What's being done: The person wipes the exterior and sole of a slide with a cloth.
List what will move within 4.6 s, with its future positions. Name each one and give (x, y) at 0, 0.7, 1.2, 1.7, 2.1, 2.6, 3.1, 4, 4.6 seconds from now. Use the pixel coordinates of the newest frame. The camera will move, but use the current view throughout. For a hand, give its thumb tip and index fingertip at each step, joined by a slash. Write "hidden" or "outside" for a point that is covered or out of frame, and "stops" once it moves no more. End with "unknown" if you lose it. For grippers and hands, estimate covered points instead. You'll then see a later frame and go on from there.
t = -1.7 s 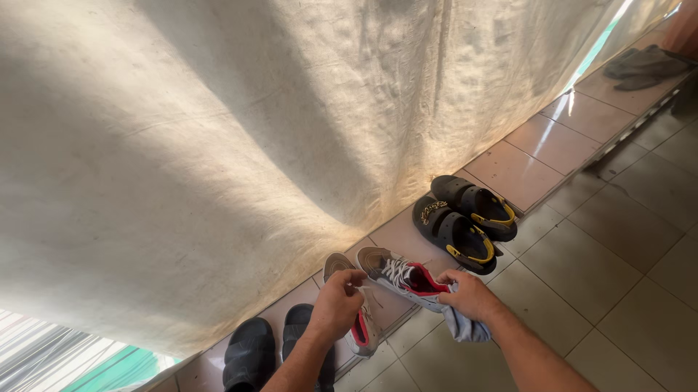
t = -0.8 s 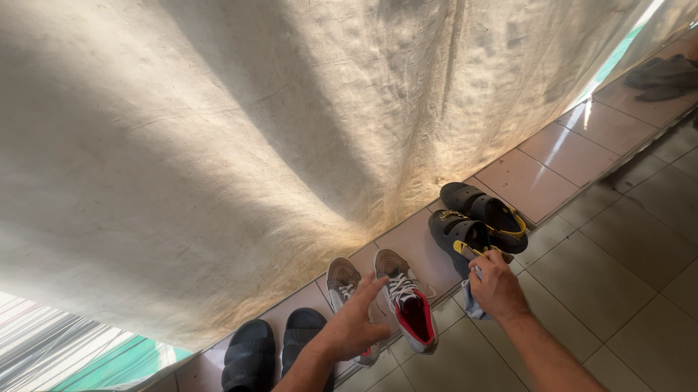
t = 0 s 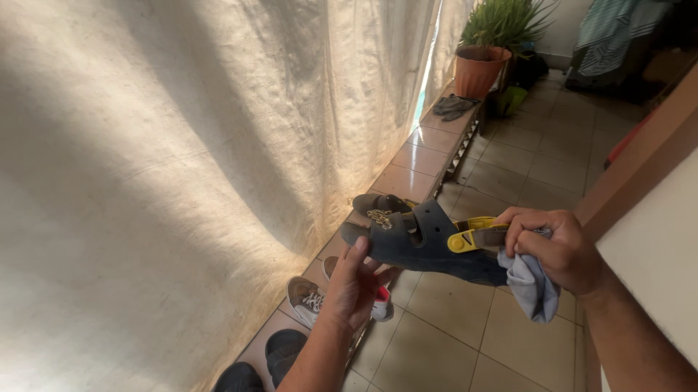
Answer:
black slide sandal with yellow strap and gold chain: (423, 242) (409, 289) (418, 310) (439, 325) (445, 371) outside outside outside outside
light gray cloth: (531, 283) (525, 358) (492, 389) outside outside outside outside outside outside
left hand: (363, 237)/(375, 225) (360, 302)/(350, 258) (372, 319)/(363, 268) (377, 340)/(367, 277) (390, 387)/(383, 296) outside outside outside outside
right hand: (524, 241)/(515, 254) (516, 288)/(499, 262) (481, 322)/(494, 299) (541, 335)/(527, 339) outside/(548, 386) outside outside outside outside

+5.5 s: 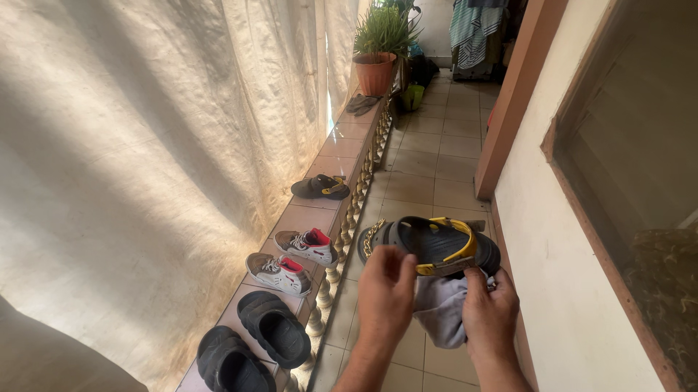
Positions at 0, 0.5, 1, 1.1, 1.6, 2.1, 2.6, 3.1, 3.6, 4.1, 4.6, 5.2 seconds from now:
black slide sandal with yellow strap and gold chain: (429, 246) (430, 241) (432, 241) (436, 238) (391, 239) (428, 253) (412, 258) (414, 238) (413, 202) (384, 209) (378, 227) (389, 241)
light gray cloth: (441, 309) (441, 322) (429, 319) (429, 320) (478, 298) (384, 294) (466, 235) (442, 220) (394, 236) (387, 223) (393, 206) (472, 220)
left hand: (414, 256)/(405, 258) (448, 279)/(413, 250) (402, 239)/(391, 242) (408, 240)/(395, 231) (371, 242)/(373, 237) (385, 273)/(398, 276) (391, 262)/(400, 273) (392, 239)/(401, 250) (381, 227)/(394, 227) (365, 232)/(377, 233) (354, 237)/(369, 240) (356, 245)/(365, 245)
right hand: (469, 262)/(468, 260) (457, 272)/(473, 266) (454, 277)/(460, 273) (456, 279)/(462, 272) (509, 262)/(498, 263) (374, 320)/(383, 306) (450, 231)/(468, 221) (432, 239)/(446, 223) (394, 259)/(401, 231) (383, 245)/(387, 212) (396, 226)/(394, 200) (452, 193)/(448, 196)

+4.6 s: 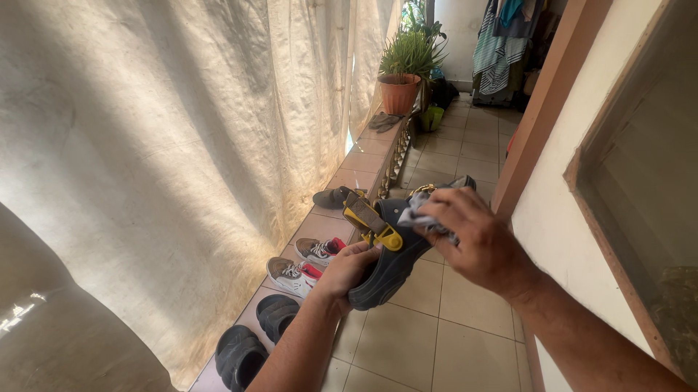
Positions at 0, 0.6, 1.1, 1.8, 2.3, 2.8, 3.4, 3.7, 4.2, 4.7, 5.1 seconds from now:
black slide sandal with yellow strap and gold chain: (404, 237) (413, 252) (437, 250) (422, 256) (386, 243) (388, 249) (396, 258) (401, 266) (398, 268) (407, 275) (412, 281)
light gray cloth: (423, 218) (496, 239) (508, 252) (460, 233) (463, 251) (448, 245) (435, 253) (440, 285) (433, 265) (470, 260) (410, 257)
left hand: (380, 245)/(393, 250) (381, 253)/(389, 254) (418, 241)/(410, 236) (423, 250)/(421, 245) (389, 241)/(385, 235) (401, 249)/(396, 246) (407, 260)/(404, 256) (406, 263)/(401, 260) (406, 267)/(401, 261) (412, 274)/(409, 270) (419, 289)/(420, 275)
right hand: (424, 236)/(425, 212) (479, 211)/(473, 214) (491, 232)/(497, 225) (458, 231)/(458, 210) (461, 261)/(449, 238) (457, 254)/(441, 238) (449, 261)/(431, 249) (456, 298)/(440, 287) (443, 268)/(424, 260) (449, 252)/(443, 237) (405, 289)/(414, 230)

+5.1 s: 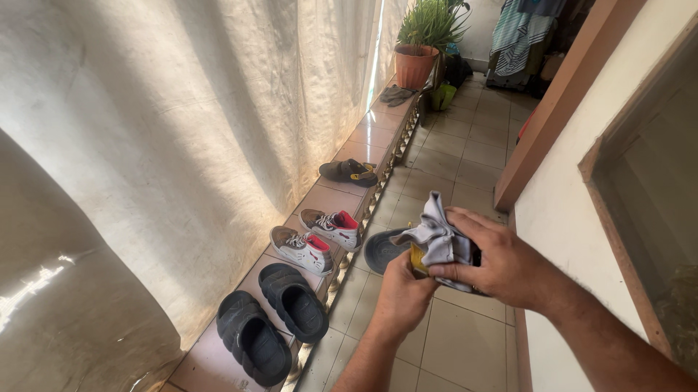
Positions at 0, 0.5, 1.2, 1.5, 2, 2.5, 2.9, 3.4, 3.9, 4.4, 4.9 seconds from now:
black slide sandal with yellow strap and gold chain: (436, 264) (441, 257) (450, 263) (468, 272) (459, 261) (476, 267) (479, 267) (476, 271) (478, 292) (458, 259) (457, 258)
light gray cloth: (440, 240) (456, 244) (453, 246) (461, 246) (452, 242) (478, 222) (481, 221) (475, 225) (471, 248) (517, 252) (492, 271)
left hand: (443, 273)/(444, 259) (454, 273)/(453, 265) (460, 275)/(463, 266) (460, 279)/(465, 267) (449, 267)/(452, 259) (457, 273)/(463, 265) (458, 278)/(466, 268) (455, 280)/(464, 269) (461, 298)/(471, 290) (454, 299)/(461, 290) (459, 309)/(464, 286)
right hand: (433, 272)/(445, 211) (450, 274)/(448, 226) (460, 283)/(456, 241) (463, 273)/(462, 239) (456, 265)/(451, 242) (471, 228)/(465, 208) (478, 225)/(473, 208) (468, 227)/(462, 215) (464, 258)/(462, 239) (517, 237)/(508, 232) (484, 261)/(476, 254)

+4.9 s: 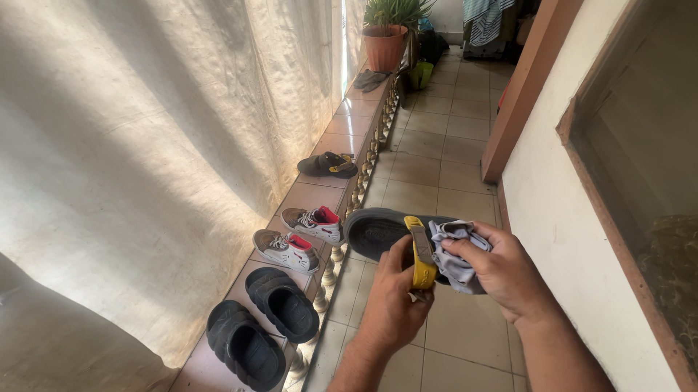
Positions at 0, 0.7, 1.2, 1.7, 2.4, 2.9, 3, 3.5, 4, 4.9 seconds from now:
black slide sandal with yellow strap and gold chain: (423, 244) (409, 239) (392, 248) (393, 250) (402, 258) (398, 270) (398, 263) (402, 267) (407, 262) (415, 274)
light gray cloth: (458, 253) (465, 257) (403, 251) (505, 187) (444, 220) (384, 254) (418, 235) (396, 253) (449, 226) (413, 246)
left hand: (431, 296)/(432, 272) (401, 242)/(416, 247) (393, 256)/(407, 245) (390, 252)/(399, 271) (405, 263)/(424, 284) (409, 273)/(423, 282) (406, 266)/(426, 284) (411, 274)/(427, 283) (413, 270)/(430, 292) (435, 291)/(436, 310)
right hand: (449, 244)/(442, 237) (460, 250)/(458, 241) (396, 283)/(393, 240) (503, 178)/(503, 159) (444, 207)/(452, 200) (386, 262)/(386, 244) (417, 238)/(419, 222) (394, 263)/(394, 247) (447, 220)/(450, 210) (418, 248)/(414, 235)

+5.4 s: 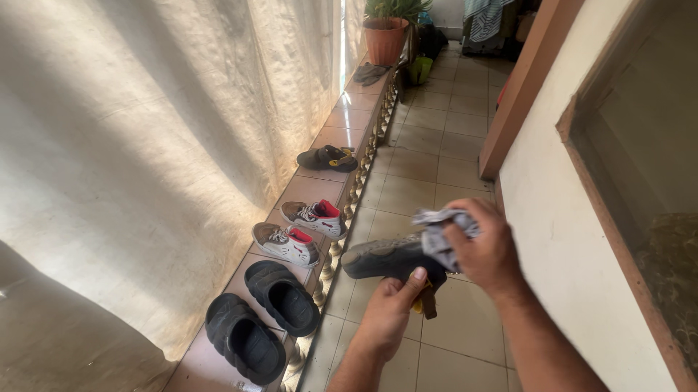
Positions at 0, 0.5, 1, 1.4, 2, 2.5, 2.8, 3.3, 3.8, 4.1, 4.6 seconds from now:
black slide sandal with yellow strap and gold chain: (412, 259) (410, 257) (418, 273) (425, 274) (418, 269) (416, 266) (416, 262) (417, 259) (419, 266) (444, 263) (441, 261)
light gray cloth: (445, 234) (473, 234) (421, 263) (422, 271) (447, 262) (417, 262) (459, 237) (488, 233) (478, 282) (422, 267) (424, 275)
left hand: (420, 272)/(427, 296) (411, 266)/(416, 288) (432, 286)/(441, 298) (445, 298)/(451, 294) (441, 289)/(444, 289) (432, 290)/(437, 286) (433, 282)/(436, 295) (421, 278)/(421, 277) (420, 278)/(422, 282) (412, 272)/(437, 267) (416, 273)/(422, 271)
right hand: (451, 225)/(450, 213) (462, 248)/(478, 222) (428, 282)/(423, 261) (436, 292)/(423, 272) (449, 281)/(442, 260) (424, 284)/(419, 264) (463, 251)/(461, 234) (493, 247)/(491, 228) (492, 282)/(479, 258) (418, 285)/(434, 251) (478, 265)/(463, 277)

